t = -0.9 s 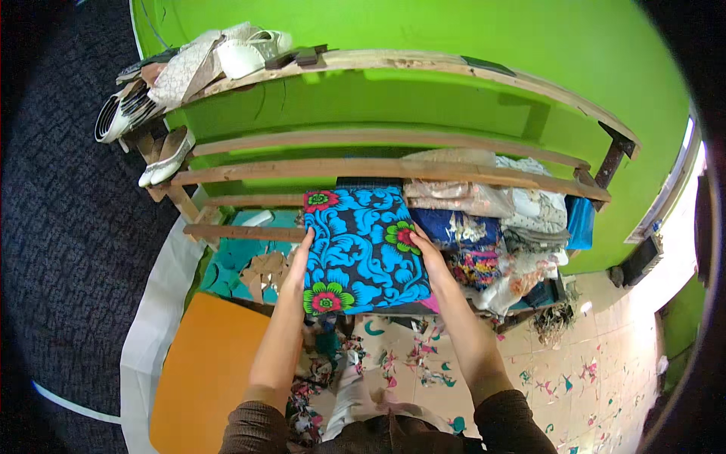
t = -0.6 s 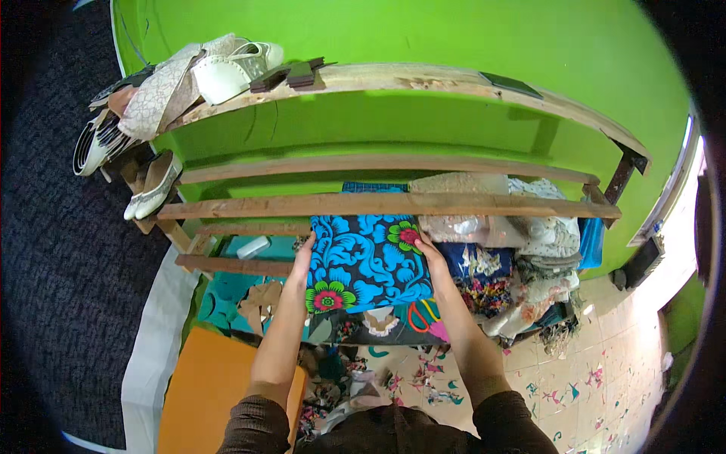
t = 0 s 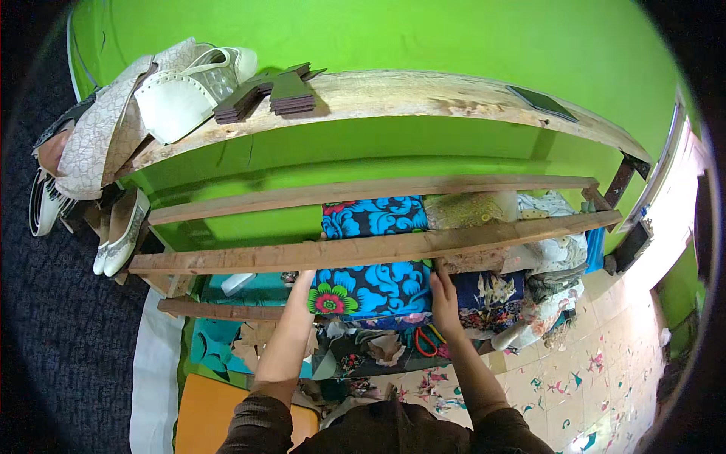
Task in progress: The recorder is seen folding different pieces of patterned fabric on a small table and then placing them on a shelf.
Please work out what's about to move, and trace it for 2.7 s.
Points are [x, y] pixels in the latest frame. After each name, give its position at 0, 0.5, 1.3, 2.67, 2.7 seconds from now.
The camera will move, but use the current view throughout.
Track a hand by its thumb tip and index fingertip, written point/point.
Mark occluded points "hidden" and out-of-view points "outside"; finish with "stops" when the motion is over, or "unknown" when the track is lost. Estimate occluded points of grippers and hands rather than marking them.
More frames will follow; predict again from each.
left hand: [329, 222]/[338, 222] [320, 234]/[310, 228] [379, 357]/[367, 333] unknown
right hand: [429, 275]/[430, 257] [400, 296]/[404, 271] [392, 356]/[393, 324] unknown

